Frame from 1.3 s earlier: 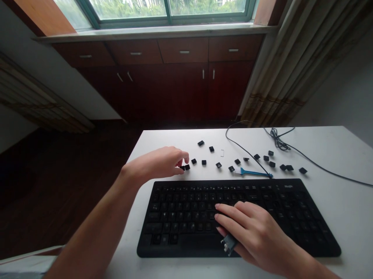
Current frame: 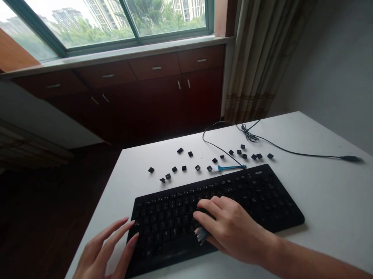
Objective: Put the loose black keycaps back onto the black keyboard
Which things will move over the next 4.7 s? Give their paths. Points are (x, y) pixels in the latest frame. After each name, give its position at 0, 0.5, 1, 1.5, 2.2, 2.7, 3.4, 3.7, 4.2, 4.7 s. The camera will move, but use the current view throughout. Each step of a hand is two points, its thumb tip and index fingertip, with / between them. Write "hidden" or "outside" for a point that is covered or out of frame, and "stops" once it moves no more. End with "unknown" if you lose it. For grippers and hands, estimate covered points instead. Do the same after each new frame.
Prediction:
black keycap puller tool: (202, 233) (208, 219) (215, 226) (204, 254) (232, 193) (213, 163) (269, 159) (280, 159) (288, 166) (290, 177)
black keycap: (209, 168) (209, 168) (209, 168) (209, 168) (209, 168) (210, 169) (253, 160) (258, 161) (261, 165) (259, 171)
left hand: (129, 243)/(136, 222) (153, 197)/(159, 185) (132, 180)/(136, 179) (136, 184)/(141, 181) (141, 183)/(144, 181) (141, 183)/(144, 182) (183, 199)/(185, 196) (257, 181)/(256, 173) (267, 174)/(265, 168) (259, 178)/(260, 173)
right hand: (205, 230)/(196, 219) (216, 204)/(200, 198) (222, 215)/(208, 204) (213, 240)/(193, 237) (228, 192)/(218, 184) (210, 175)/(206, 164) (257, 167)/(253, 161) (265, 163)/(257, 160) (270, 169)/(261, 161) (270, 183)/(264, 173)

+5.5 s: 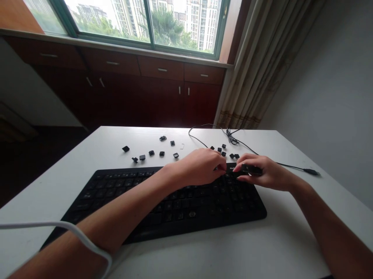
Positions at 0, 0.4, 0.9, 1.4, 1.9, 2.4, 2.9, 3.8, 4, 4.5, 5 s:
black keycap puller tool: (252, 170) (250, 174) (250, 174) (250, 174) (248, 175) (249, 175) (249, 175) (246, 152) (256, 154) (259, 162) (259, 164)
black keycap: (227, 169) (227, 174) (228, 177) (232, 180) hidden hidden hidden hidden hidden hidden hidden
left hand: (224, 172)/(226, 174) (224, 174)/(225, 177) (224, 177)/(227, 178) (228, 180)/(233, 180) (224, 180)/(236, 184) (223, 179)/(235, 184) (224, 180)/(235, 185) (205, 167)/(206, 171) (198, 174)/(189, 173) (193, 172)/(183, 171) (147, 144)/(152, 138)
right hand: (240, 181)/(235, 174) (241, 187)/(234, 179) (240, 187)/(234, 180) (242, 187)/(236, 180) (241, 188)/(238, 181) (241, 188)/(236, 181) (240, 187)/(237, 180) (229, 147)/(244, 162) (235, 146)/(250, 167) (237, 152)/(251, 175) (237, 156)/(247, 176)

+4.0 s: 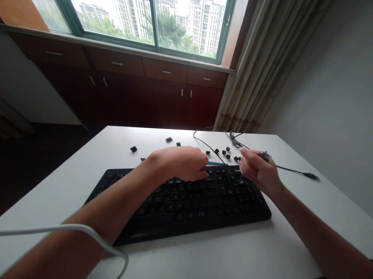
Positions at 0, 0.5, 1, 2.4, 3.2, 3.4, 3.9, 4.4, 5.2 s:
black keycap puller tool: (263, 158) (267, 165) (265, 168) (173, 155) (195, 150) (196, 150) (197, 153) stops
black keycap: (133, 150) (133, 150) (133, 150) (136, 154) (169, 162) stops
black keycap: (169, 155) (169, 155) (169, 155) (168, 157) (186, 155) (188, 156) (188, 158) (189, 159) (189, 161)
black keycap: (158, 154) (158, 154) (158, 154) (158, 154) hidden hidden hidden hidden (166, 154)
left hand: (207, 175)/(198, 175) (203, 173)/(192, 172) (157, 145)/(161, 139) (147, 157)/(148, 155) (162, 165)/(170, 161) (160, 162)/(169, 154) (158, 160)/(165, 154) (162, 160)/(170, 158) (164, 162)/(169, 158)
right hand: (244, 150)/(258, 170) (245, 155)/(258, 177) (244, 159)/(253, 178) (166, 159)/(168, 158) (185, 160)/(185, 156) (188, 162)/(187, 158) (189, 163)/(185, 158) (191, 164)/(188, 159) (194, 165)/(187, 162)

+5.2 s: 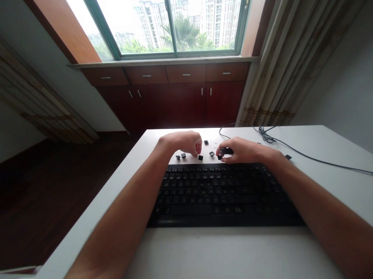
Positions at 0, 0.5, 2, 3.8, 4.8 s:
black keycap puller tool: (226, 151) (228, 152) (234, 130) (237, 227) (245, 239)
left hand: (196, 157)/(199, 153) (199, 153)/(204, 153) (227, 148)/(221, 146) (229, 233)/(237, 217) (228, 271)/(215, 269)
right hand: (225, 160)/(217, 158) (223, 159)/(216, 158) (229, 109)/(227, 124) (255, 244)/(244, 232) unknown

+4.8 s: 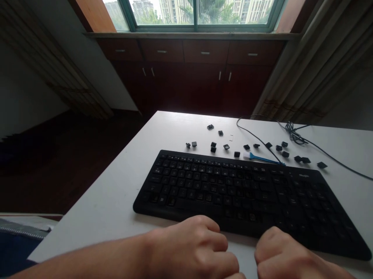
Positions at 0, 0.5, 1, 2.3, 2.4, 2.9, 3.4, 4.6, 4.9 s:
black keycap puller tool: (268, 265) (270, 271) (320, 253) (319, 200) (317, 200) (315, 197) (328, 177) (328, 169) (330, 177)
left hand: outside (240, 268)/(219, 270) outside/(230, 257) outside/(214, 268) outside/(214, 268) outside/(214, 268) outside/(215, 269) outside/(218, 269) (242, 255)/(223, 249)

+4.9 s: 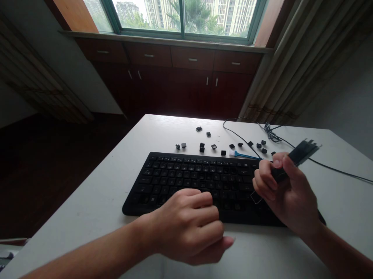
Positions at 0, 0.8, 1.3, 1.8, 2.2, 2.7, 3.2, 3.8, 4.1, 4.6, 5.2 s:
black keycap puller tool: (289, 163) (252, 163) (254, 168) (249, 171) (228, 171) (244, 166) (256, 153) (281, 136) (264, 140) (262, 146) (257, 150)
left hand: (228, 238)/(211, 236) (220, 205)/(223, 184) (228, 214)/(230, 188) (237, 212)/(239, 176) (232, 207)/(236, 200) (232, 203)/(237, 198) (232, 200)/(243, 185) (214, 173)/(216, 167) (215, 174)/(219, 167) (223, 187)/(227, 180) (231, 209)/(239, 204)
right hand: (283, 156)/(280, 170) (238, 158)/(239, 183) (239, 167)/(235, 182) (228, 178)/(226, 185) (209, 184)/(213, 185) (219, 177)/(223, 186) (240, 160)/(232, 176) (271, 128)/(271, 134) (261, 132)/(256, 139) (252, 134)/(243, 144) (248, 145)/(238, 151)

